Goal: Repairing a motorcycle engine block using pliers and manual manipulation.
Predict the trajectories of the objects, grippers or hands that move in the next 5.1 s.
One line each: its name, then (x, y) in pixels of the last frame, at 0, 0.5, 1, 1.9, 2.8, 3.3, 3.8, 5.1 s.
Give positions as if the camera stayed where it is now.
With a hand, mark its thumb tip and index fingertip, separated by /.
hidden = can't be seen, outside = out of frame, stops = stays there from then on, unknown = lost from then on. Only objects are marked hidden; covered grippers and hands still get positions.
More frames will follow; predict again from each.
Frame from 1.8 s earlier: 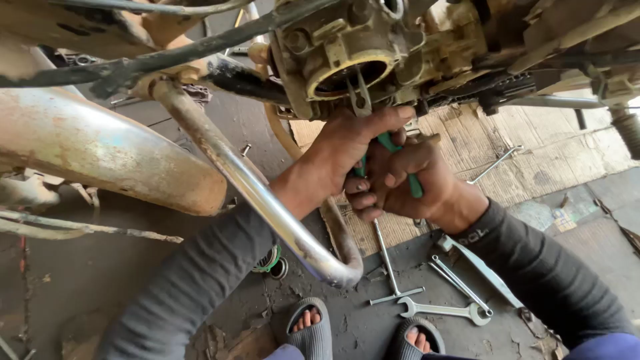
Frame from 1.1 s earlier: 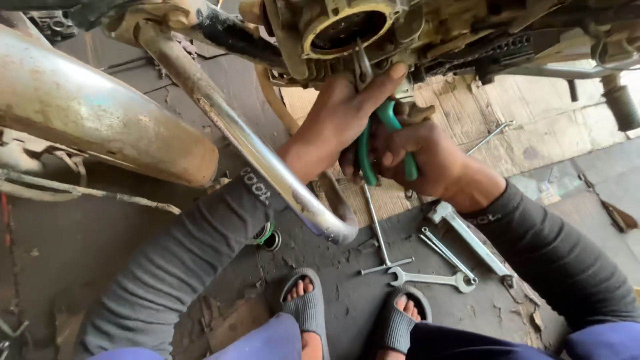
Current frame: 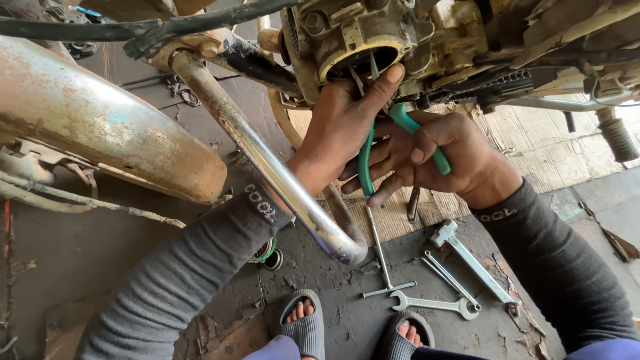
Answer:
green-handled needle-nose pliers: (378, 113) (375, 110) (384, 133) (376, 126) (380, 121) stops
left hand: (395, 73)/(399, 93) (383, 67)/(395, 102) (393, 90)/(400, 131) (355, 69)/(354, 10) (342, 67)/(345, 38) (342, 67)/(350, 32) (350, 65)/(352, 29) (344, 70)/(353, 36)
right hand: (427, 151)/(354, 143) (406, 159)/(351, 148) (390, 190)/(387, 178) (397, 168)/(353, 145) (401, 168)/(351, 144) (403, 167)/(345, 147) (400, 166)/(358, 147) (407, 160)/(353, 147)

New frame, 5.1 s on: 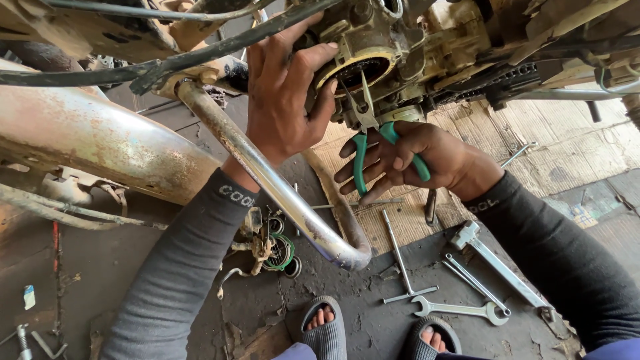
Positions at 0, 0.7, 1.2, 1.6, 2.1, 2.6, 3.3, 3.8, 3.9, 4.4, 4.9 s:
left hand: (329, 80)/(332, 48) (328, 80)/(330, 50) (329, 83)/(329, 50) (327, 81)/(327, 47) (315, 87)/(320, 52) (326, 83)/(322, 49) (331, 79)/(323, 50) (327, 84)/(320, 52) (322, 85)/(318, 55) (330, 84)/(328, 63) (333, 84)/(300, 43)
right hand: (401, 163)/(348, 153) (403, 170)/(359, 156) (382, 168)/(368, 156) (384, 166)/(366, 151) (396, 166)/(373, 155) (395, 163)/(375, 153) (395, 163)/(371, 153) (394, 168)/(371, 152) (396, 167)/(371, 153) (406, 168)/(380, 158) (393, 167)/(369, 156)

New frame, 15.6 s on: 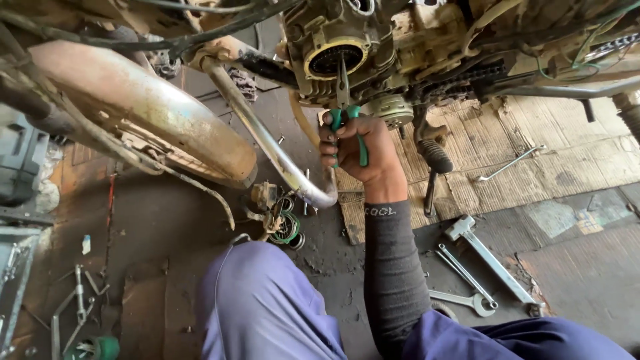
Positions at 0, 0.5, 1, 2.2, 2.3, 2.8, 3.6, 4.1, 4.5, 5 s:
green-handled needle-nose pliers: (344, 107) (346, 107) (352, 108) (360, 104) (358, 106) (356, 102) (356, 101) (362, 99) (366, 100) (381, 105)
right hand: (344, 131)/(334, 123) (347, 132)/(337, 125) (355, 135)/(344, 128) (368, 138)/(352, 124) (367, 138)/(350, 124) (361, 133)/(345, 120) (362, 132)/(346, 119) (364, 131)/(349, 119) (367, 130)/(353, 119) (383, 134)/(367, 122)

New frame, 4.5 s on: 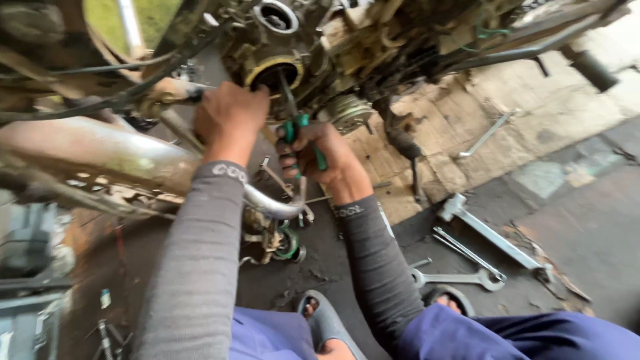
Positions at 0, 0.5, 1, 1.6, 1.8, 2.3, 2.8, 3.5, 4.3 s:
left hand: (267, 85)/(247, 106) (220, 167)/(211, 158) (258, 134)/(268, 90) (255, 125)/(269, 88) (251, 124)/(266, 86) (253, 127)/(270, 86) (253, 121)/(268, 87) (260, 124)/(263, 83) (252, 123)/(262, 80)
right hand: (300, 142)/(286, 135) (313, 143)/(297, 135) (303, 140)/(290, 134) (309, 141)/(293, 138) (313, 140)/(300, 137) (308, 138)/(295, 137) (306, 138)/(292, 137) (306, 137)/(294, 135) (307, 152)/(288, 143)

